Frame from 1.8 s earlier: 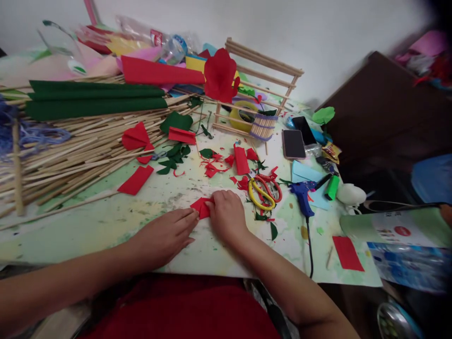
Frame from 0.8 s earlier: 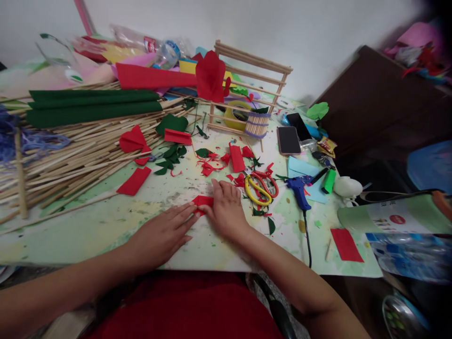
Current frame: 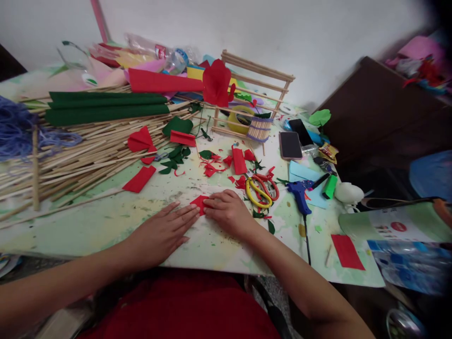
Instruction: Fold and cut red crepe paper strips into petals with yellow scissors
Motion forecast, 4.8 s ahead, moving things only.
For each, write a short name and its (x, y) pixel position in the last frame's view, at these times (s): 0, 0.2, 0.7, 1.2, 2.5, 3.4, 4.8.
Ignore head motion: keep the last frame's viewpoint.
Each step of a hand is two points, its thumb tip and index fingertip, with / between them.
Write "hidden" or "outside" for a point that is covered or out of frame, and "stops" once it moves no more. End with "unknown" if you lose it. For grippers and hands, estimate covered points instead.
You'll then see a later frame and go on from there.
left hand: (189, 237)/(201, 220) (188, 236)/(201, 221) (194, 220)/(197, 218) (191, 220)/(192, 221) (194, 232)/(197, 215) (192, 231)/(197, 217) (201, 208)/(196, 199)
right hand: (208, 214)/(203, 214) (208, 214)/(203, 213) (207, 214)/(204, 213) (206, 213)/(202, 213) (202, 203)/(204, 203) (205, 198)/(206, 196) (209, 196)/(209, 200)

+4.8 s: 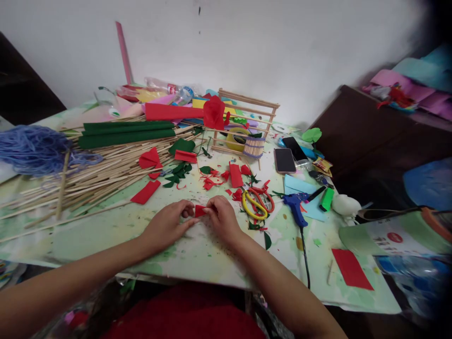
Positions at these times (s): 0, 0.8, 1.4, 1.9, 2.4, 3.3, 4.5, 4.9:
small red crepe paper piece: (199, 211) (198, 218) (198, 217) (196, 220) (196, 220) (202, 215) (211, 206) (212, 203)
left hand: (198, 218)/(195, 211) (189, 219)/(191, 222) (184, 233)/(192, 227) (187, 236)/(192, 227) (186, 235)/(192, 228) (196, 224)/(195, 224) (206, 209)/(202, 210) (211, 211)/(208, 207)
right hand: (206, 207)/(206, 211) (202, 221)/(201, 224) (199, 223)/(196, 223) (198, 217)/(202, 220) (201, 215)/(203, 220) (208, 209)/(209, 210) (206, 207)/(205, 211) (212, 204)/(209, 208)

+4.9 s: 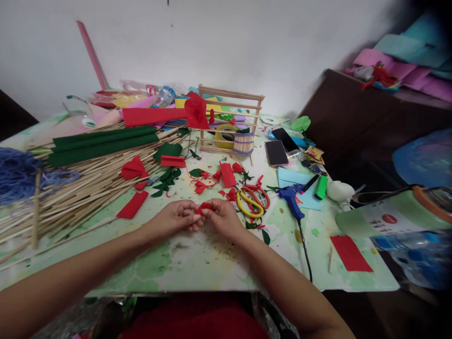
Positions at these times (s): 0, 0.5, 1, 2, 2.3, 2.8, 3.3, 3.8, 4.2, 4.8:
small red crepe paper piece: (203, 208) (194, 184) (192, 184) (192, 185) (190, 182) (188, 182) stops
scissors with yellow and red handles: (251, 200) (240, 196) (242, 195) (232, 201) (228, 204) (214, 215) stops
left hand: (202, 217)/(200, 213) (193, 191)/(191, 190) (190, 189)/(187, 188) (191, 188)/(189, 190) (190, 188)/(189, 188) (189, 188)/(187, 185) (188, 189)/(190, 188) stops
right hand: (203, 209)/(200, 213) (239, 200)/(244, 190) (242, 199)/(246, 189) unknown

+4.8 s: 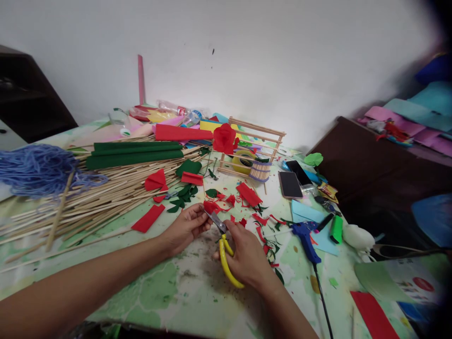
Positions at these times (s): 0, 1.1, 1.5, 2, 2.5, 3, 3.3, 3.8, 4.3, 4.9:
scissors with yellow and red handles: (225, 243) (227, 248) (228, 249) (233, 242) (227, 245) (227, 245) (226, 246) (237, 234) (231, 236) (223, 243)
left hand: (210, 214)/(211, 212) (208, 212)/(204, 216) (207, 214)/(204, 218) (208, 209)/(205, 211) (208, 213)/(207, 214) (209, 214)/(207, 215) (208, 215)/(207, 215) (207, 208)/(205, 203) (202, 207)/(201, 202) (209, 212)/(206, 207)
right hand: (217, 250)/(223, 224) (219, 250)/(223, 246) (219, 253)/(227, 252) (225, 244)/(228, 237) (220, 251)/(226, 224) (219, 249)/(225, 226) (220, 249)/(224, 227) (232, 233)/(236, 226) (228, 239)/(231, 223) (214, 250)/(224, 222)

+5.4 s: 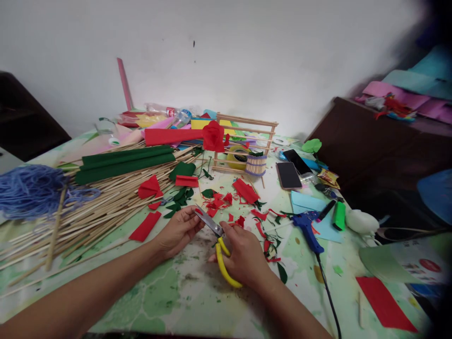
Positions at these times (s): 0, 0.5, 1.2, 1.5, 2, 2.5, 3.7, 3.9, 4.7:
small red crepe paper piece: (198, 211) (199, 212) (198, 212) (199, 212) (198, 204) (197, 204) (214, 236) (215, 230) (215, 237)
scissors with yellow and red handles: (221, 245) (222, 247) (223, 249) (223, 248) (233, 233) (230, 236) (246, 224) stops
left hand: (202, 217)/(201, 213) (202, 216)/(201, 214) (202, 217)/(201, 215) (202, 217)/(200, 215) (197, 207)/(196, 202) (196, 209)/(195, 203) (214, 236)/(210, 233) (214, 231)/(209, 228) (214, 235)/(210, 232)
right hand: (212, 251)/(220, 223) (215, 251)/(220, 226) (215, 252)/(220, 230) (215, 251)/(219, 235) (230, 234)/(233, 220) (228, 236)/(232, 216) (219, 233)/(217, 243) (224, 229)/(222, 239) (219, 236)/(220, 246)

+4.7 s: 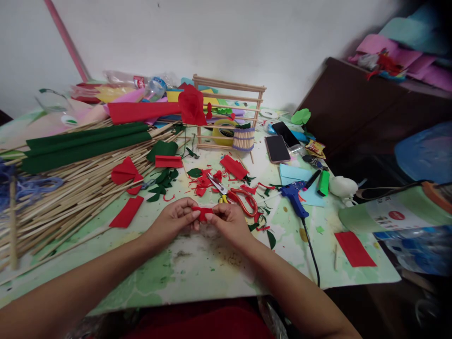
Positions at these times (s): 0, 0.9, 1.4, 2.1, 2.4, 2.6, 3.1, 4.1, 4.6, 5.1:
small red crepe paper piece: (203, 214) (203, 213) (204, 219) (203, 216) (202, 212) (201, 208) (201, 205) (201, 204) (200, 204) (199, 199)
left hand: (202, 212)/(198, 210) (202, 210)/(197, 209) (204, 216)/(201, 213) (202, 211)/(198, 202) (201, 208)/(196, 199) (197, 205)/(193, 196) (197, 201)/(194, 195) (197, 208)/(194, 194) (197, 206)/(193, 194) (195, 204)/(192, 194)
right hand: (207, 213)/(209, 222) (206, 216)/(216, 225) (208, 216)/(209, 227) (207, 215)/(207, 224) (208, 215)/(203, 222) (201, 208)/(201, 218) (202, 210)/(208, 217) (208, 196)/(210, 202) (206, 203)/(207, 195) (205, 206)/(204, 196)

